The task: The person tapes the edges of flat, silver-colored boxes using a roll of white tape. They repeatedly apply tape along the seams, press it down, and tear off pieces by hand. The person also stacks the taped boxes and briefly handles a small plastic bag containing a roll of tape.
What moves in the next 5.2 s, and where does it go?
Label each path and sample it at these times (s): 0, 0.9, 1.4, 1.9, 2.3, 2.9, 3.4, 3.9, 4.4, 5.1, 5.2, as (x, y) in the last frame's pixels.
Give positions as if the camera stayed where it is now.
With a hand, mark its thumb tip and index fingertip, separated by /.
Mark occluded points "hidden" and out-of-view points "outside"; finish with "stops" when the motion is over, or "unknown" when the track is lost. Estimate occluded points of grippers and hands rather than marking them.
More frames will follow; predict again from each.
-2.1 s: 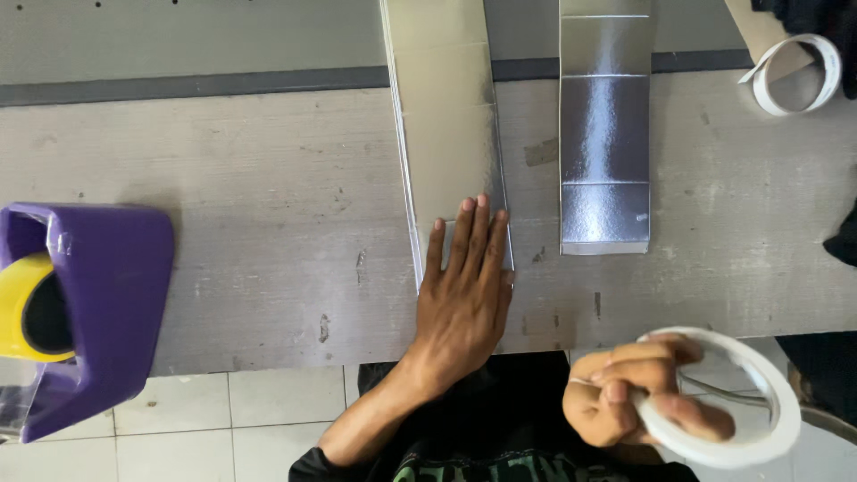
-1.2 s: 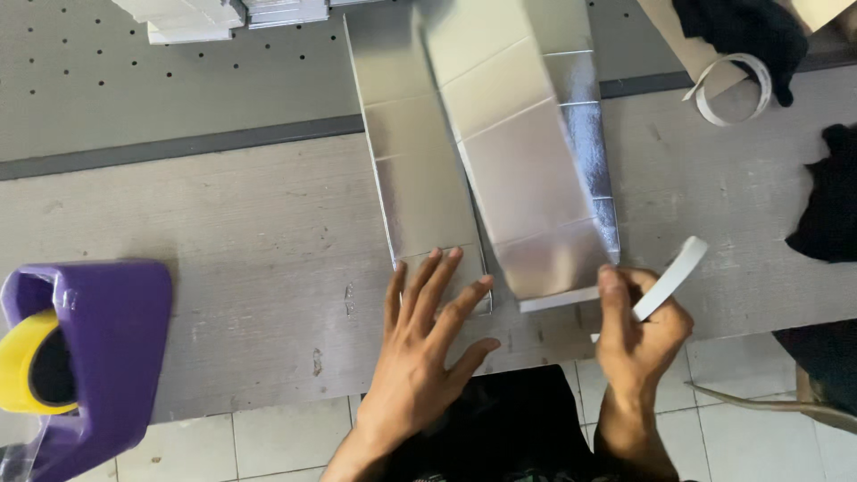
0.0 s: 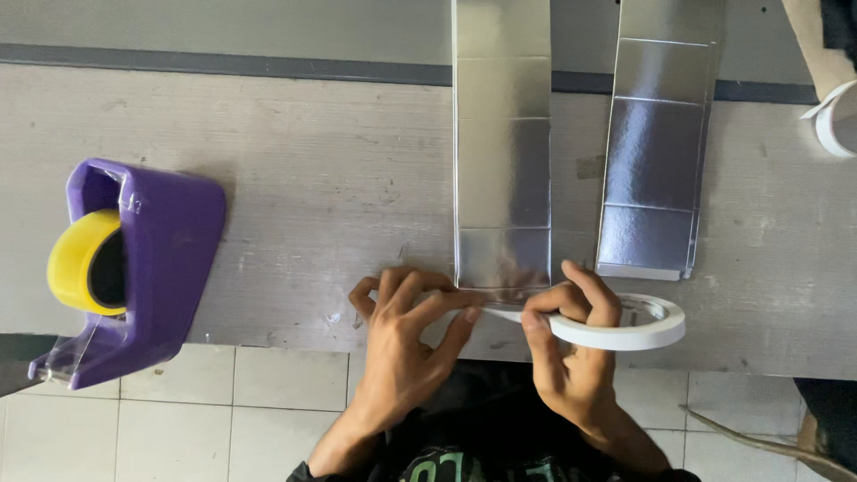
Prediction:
white tape roll: (617, 321) (576, 291) (624, 312) (636, 317) (636, 319) (636, 308) stops
left hand: (471, 306)/(471, 296) (457, 293)/(471, 277) (456, 294)/(477, 282) (459, 293)/(477, 280) (461, 294)/(479, 280) (510, 289)/(481, 274) (512, 326)/(536, 275) (458, 291)/(479, 246) (485, 292)/(485, 255) (523, 293)/(554, 244) (548, 293)/(565, 236)
right hand: (537, 316)/(569, 268) (501, 288)/(511, 247) (548, 309)/(567, 262) (544, 295)/(585, 261) (538, 292)/(582, 261) (540, 292)/(579, 255) (536, 294)/(575, 258) (535, 294)/(578, 258) (517, 296)/(591, 252) (556, 299)/(576, 258) (559, 301)/(574, 260)

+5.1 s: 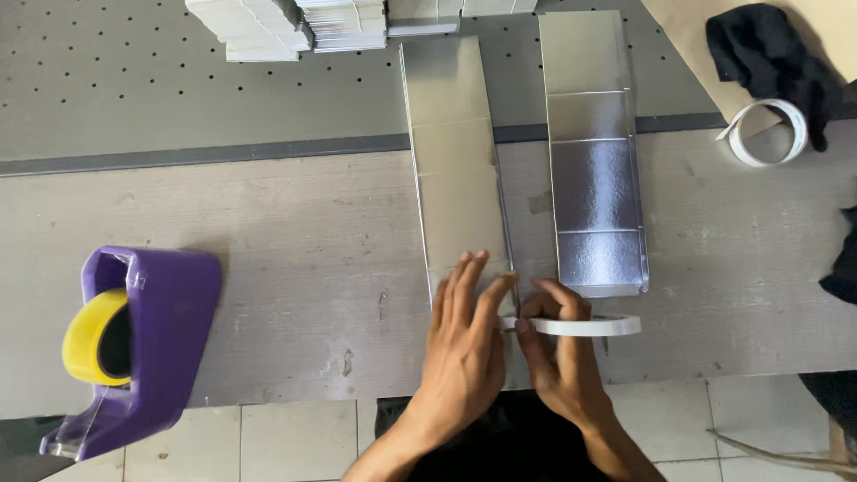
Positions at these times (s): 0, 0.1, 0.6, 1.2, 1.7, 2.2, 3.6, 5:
white tape roll: (587, 325) (588, 324) (593, 329) (638, 401) (618, 358) (656, 332) (727, 300) (776, 311)
flat silver box: (457, 175) (457, 175) (457, 175) (457, 175) (459, 178) (492, 190) (589, 149) (590, 147)
left hand: (487, 321)/(506, 273) (510, 318)/(516, 265) (522, 315)/(509, 259) (511, 337)/(511, 276) (496, 340)/(501, 306) (529, 367)/(534, 326) (459, 338)/(440, 285) (457, 336)/(443, 283)
right hand: (522, 324)/(533, 283) (524, 325)/(531, 285) (529, 323)/(530, 287) (557, 402)/(580, 383) (557, 376)/(542, 359) (589, 329)/(581, 335) (600, 303)/(657, 268) (646, 276)/(703, 252)

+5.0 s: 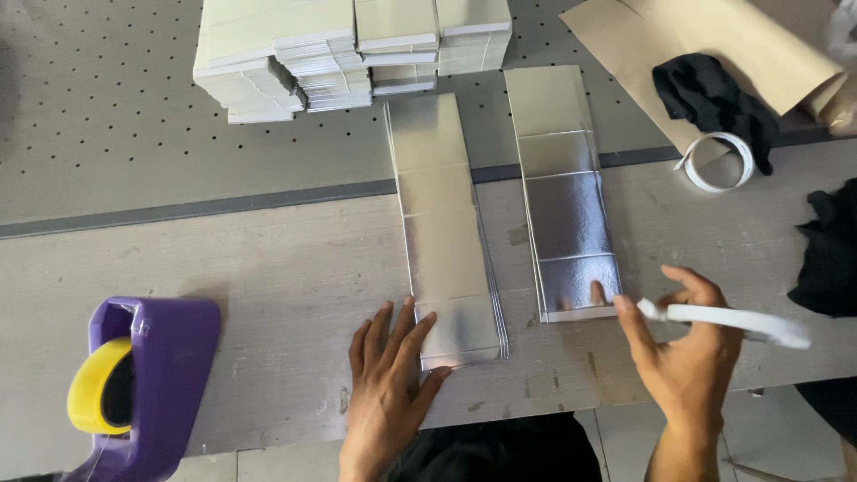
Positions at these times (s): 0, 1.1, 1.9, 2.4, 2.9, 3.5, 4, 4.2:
white tape roll: (737, 323) (578, 332) (541, 332) (550, 367) (553, 381) (516, 351) (510, 345) (510, 341)
left hand: (448, 366)/(433, 315) (446, 367)/(430, 312) (448, 368)/(431, 315) (493, 400)/(483, 381) (454, 403)/(446, 401) (402, 365)/(426, 347) (417, 359)/(427, 346) (421, 359)/(427, 345)
right hand: (619, 298)/(666, 272) (502, 358)/(525, 307) (482, 367)/(506, 316) (506, 427)/(497, 364) (490, 396)/(539, 325) (457, 352)/(470, 303) (449, 347)/(458, 299) (449, 346)/(458, 298)

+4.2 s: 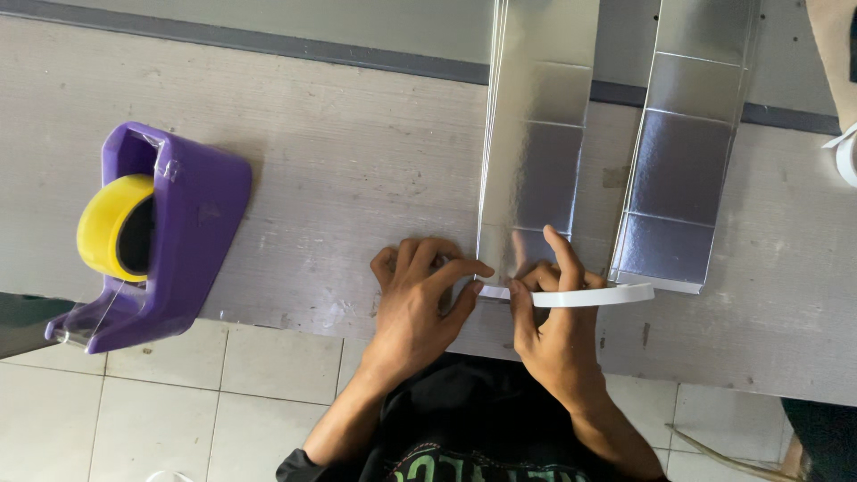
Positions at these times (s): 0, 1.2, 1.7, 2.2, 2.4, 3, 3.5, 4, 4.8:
white tape roll: (592, 295) (656, 323) (653, 321) (656, 314) (658, 312) (659, 318) (768, 393) (682, 316) (674, 291)
left hand: (479, 285)/(488, 272) (481, 284)/(497, 274) (483, 289)/(500, 275) (503, 287)/(502, 274) (494, 284)/(506, 276) (567, 290)/(594, 230) (577, 299)/(594, 239) (569, 319)/(582, 277) (591, 317)/(588, 287)
right hand: (515, 281)/(544, 231) (559, 295)/(625, 268) (558, 294)/(619, 265) (559, 295)/(617, 260) (565, 294)/(617, 257) (586, 297)/(617, 259) (687, 383)/(717, 377) (614, 332)/(600, 309) (613, 307)/(594, 299)

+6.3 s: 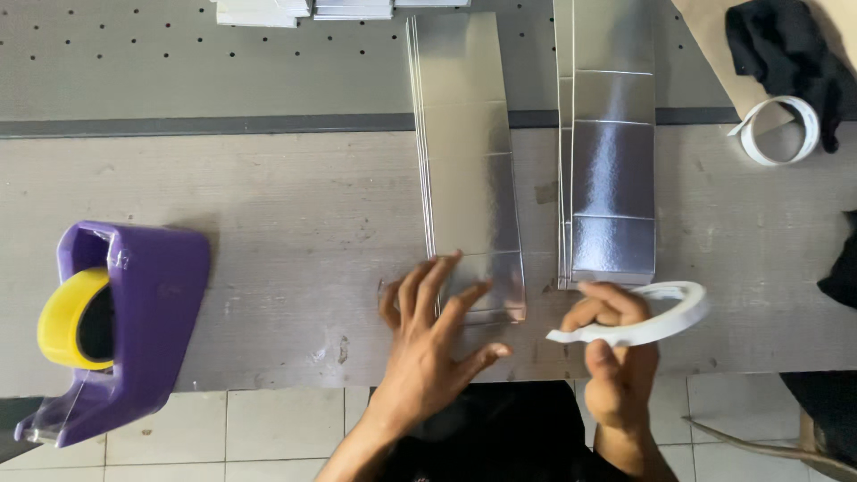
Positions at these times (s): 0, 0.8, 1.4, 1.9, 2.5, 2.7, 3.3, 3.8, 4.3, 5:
white tape roll: (648, 313) (571, 333) (531, 318) (531, 318) (607, 321) (609, 326) (606, 327) (604, 326) (605, 322) (606, 317)
left hand: (509, 351)/(490, 287) (445, 323)/(441, 323) (418, 314)/(440, 303) (439, 316)/(441, 303) (437, 320)/(444, 305) (439, 319)/(445, 305) (441, 318)/(448, 305) (486, 312)/(449, 301) (446, 313)/(454, 303) (473, 309)/(452, 301)
right hand: (598, 345)/(587, 288) (501, 327)/(558, 271) (466, 312)/(499, 263) (466, 311)/(492, 260) (545, 313)/(586, 263) (543, 308)/(581, 267) (513, 308)/(560, 274) (513, 310)/(554, 271) (517, 311)/(554, 270) (520, 309)/(554, 271)

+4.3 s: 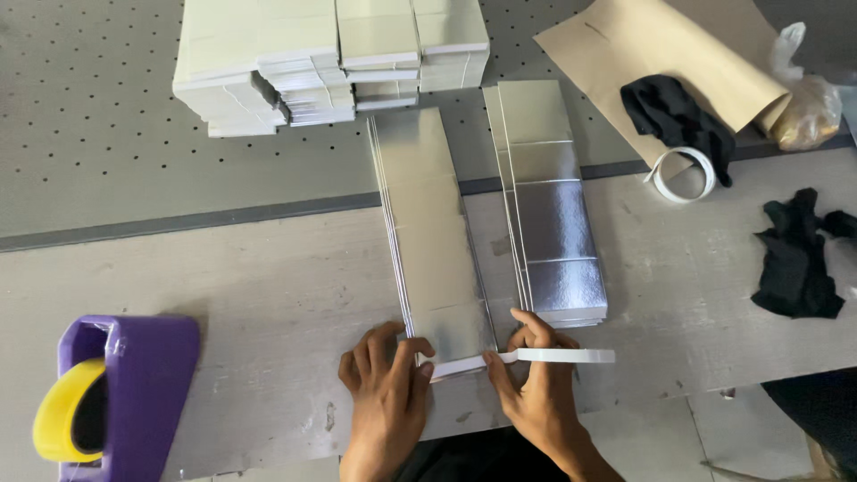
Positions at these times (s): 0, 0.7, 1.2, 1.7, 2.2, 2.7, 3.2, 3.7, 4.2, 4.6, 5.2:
white tape roll: (565, 355) (565, 350) (564, 349) (562, 349) (561, 352) (565, 352) (564, 353) (618, 379) (561, 353) (636, 320) (556, 372)
flat silver box: (428, 226) (428, 226) (428, 226) (428, 226) (428, 226) (428, 226) (428, 226) (428, 226) (451, 237) (523, 195) (542, 194)
left hand: (423, 365)/(430, 355) (448, 359)/(429, 354) (440, 366)/(429, 355) (438, 359)/(434, 332) (487, 353)/(480, 300) (479, 350)/(478, 299) (486, 349)/(479, 299) (493, 361)/(482, 304) (520, 396)/(506, 342) (491, 391)/(470, 336) (499, 401)/(490, 395)
right hand: (488, 355)/(513, 313) (490, 353)/(513, 314) (476, 358)/(512, 313) (489, 359)/(507, 314) (504, 355)/(504, 318) (508, 349)/(509, 316) (507, 352)/(509, 317) (555, 398)/(555, 383) (519, 377)/(510, 391) (576, 331)/(570, 333) (509, 409)/(494, 354)

